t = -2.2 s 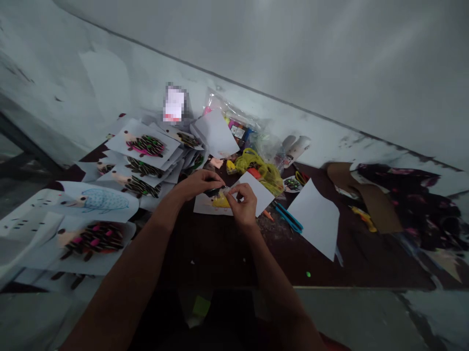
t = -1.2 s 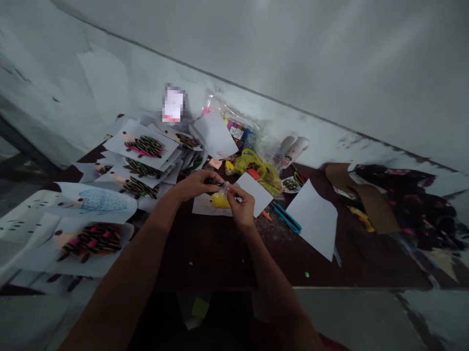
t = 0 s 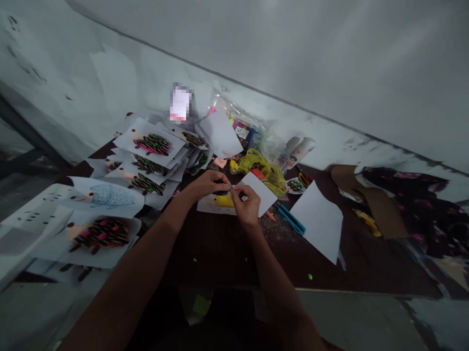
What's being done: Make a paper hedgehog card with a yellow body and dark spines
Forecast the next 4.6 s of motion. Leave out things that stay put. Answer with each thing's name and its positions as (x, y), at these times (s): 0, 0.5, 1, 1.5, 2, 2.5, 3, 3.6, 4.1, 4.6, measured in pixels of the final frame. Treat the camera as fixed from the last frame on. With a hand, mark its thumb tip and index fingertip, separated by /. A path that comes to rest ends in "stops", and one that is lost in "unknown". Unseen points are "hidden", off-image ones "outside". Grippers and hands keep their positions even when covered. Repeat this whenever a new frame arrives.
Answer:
small dark paper piece: (232, 187) (239, 183) (242, 195) (240, 199) (238, 203) (238, 201) (238, 200) (231, 198) stops
left hand: (231, 188)/(229, 189) (227, 184)/(224, 185) (214, 174)/(212, 178) (208, 185)/(209, 185) stops
right hand: (233, 188)/(230, 191) (239, 186)/(237, 186) (245, 195)/(242, 195) (241, 200)/(237, 199) (238, 204)/(235, 204) (238, 200)/(235, 205) (239, 198)/(239, 204) (233, 196)/(241, 191) (234, 196)/(243, 193) (234, 196)/(237, 199)

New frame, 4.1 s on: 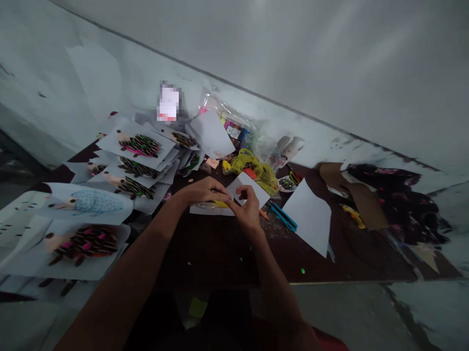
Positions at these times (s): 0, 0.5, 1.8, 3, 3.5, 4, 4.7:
left hand: (229, 200)/(230, 202) (229, 196)/(227, 200) (229, 190)/(233, 187) (231, 188)/(233, 188) (225, 185)/(227, 180) (201, 187)/(208, 185) (200, 192)/(208, 189)
right hand: (227, 196)/(236, 193) (227, 197)/(230, 199) (230, 197)/(232, 180) (233, 193)/(231, 192) (234, 200)/(231, 202) (233, 203)/(230, 205) (232, 207)/(230, 208)

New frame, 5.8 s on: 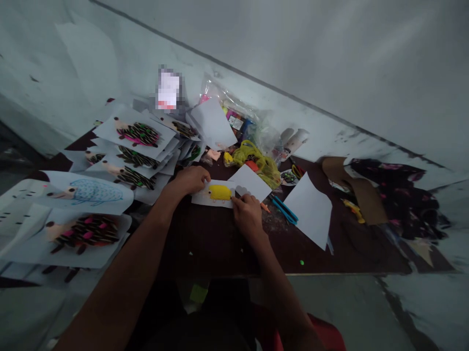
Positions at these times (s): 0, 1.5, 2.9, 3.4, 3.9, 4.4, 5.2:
left hand: (199, 184)/(210, 182) (209, 175)/(210, 179) (205, 162)/(212, 161) (225, 159)/(222, 162) stops
right hand: (234, 202)/(230, 199) (227, 176)/(224, 181) (234, 170)/(234, 167) (229, 160)/(225, 166) (234, 156)/(229, 167) (230, 163)/(231, 166) (227, 166)/(226, 168)

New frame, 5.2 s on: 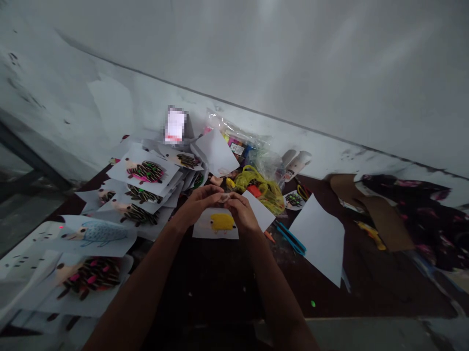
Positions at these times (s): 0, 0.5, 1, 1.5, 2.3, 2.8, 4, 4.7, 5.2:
small clear plastic strip: (225, 197) (215, 195) (214, 196) (219, 200) (222, 199) (225, 199) (218, 194) (219, 198) (216, 200)
left hand: (224, 196)/(221, 195) (214, 193)/(210, 194) (222, 192)/(218, 191) (224, 199)/(219, 197) (225, 198)/(222, 197) (226, 198)/(221, 201) (219, 189)/(217, 194) (224, 197)/(219, 203) (220, 199)/(215, 205)

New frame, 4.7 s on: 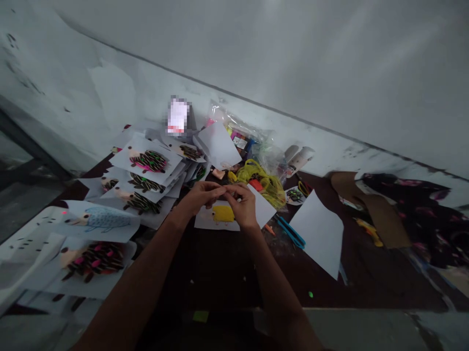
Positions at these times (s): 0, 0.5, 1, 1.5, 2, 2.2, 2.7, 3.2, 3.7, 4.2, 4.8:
tiny dark paper dot: hidden hidden hidden (231, 192) (212, 211) (209, 209) (206, 210) (202, 212) stops
left hand: (227, 189)/(222, 194) (224, 190)/(218, 196) (225, 193)/(218, 200) (220, 193)/(215, 196) (214, 187)/(210, 189) (214, 187)/(208, 191) (212, 189)/(209, 192) (212, 189)/(209, 192) (212, 189)/(209, 192) (213, 192)/(210, 195) (213, 194)/(210, 196)
right hand: (224, 190)/(221, 188) (223, 192)/(221, 193) (224, 194)/(220, 197) (231, 195)/(228, 193) (211, 207)/(211, 212) (208, 208)/(214, 218) (208, 211)/(202, 212) (202, 210)/(200, 213) (205, 216)/(199, 215) (208, 219)/(198, 215) (216, 214)/(207, 209)

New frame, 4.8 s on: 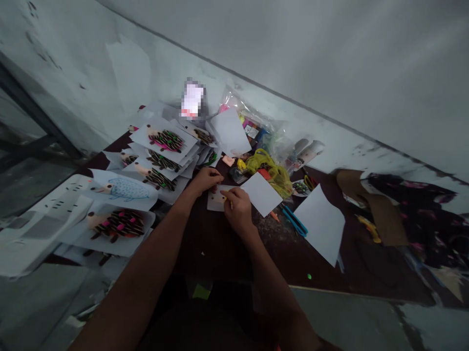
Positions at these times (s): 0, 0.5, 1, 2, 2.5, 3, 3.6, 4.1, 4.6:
small brown paper piece: hidden (229, 181) (238, 185) (228, 205) stops
left hand: (224, 179)/(221, 180) (230, 181)/(228, 187) (224, 177)/(226, 178) (216, 180)/(220, 181) (216, 180)/(221, 181) (215, 182)/(222, 182) stops
right hand: (227, 197)/(218, 192) (231, 182)/(227, 177) (239, 187)/(235, 186) (229, 204)/(227, 207) (228, 210)/(226, 210) (226, 215)/(225, 207) (224, 218)/(225, 207) (226, 218)/(224, 208) (230, 214)/(225, 206)

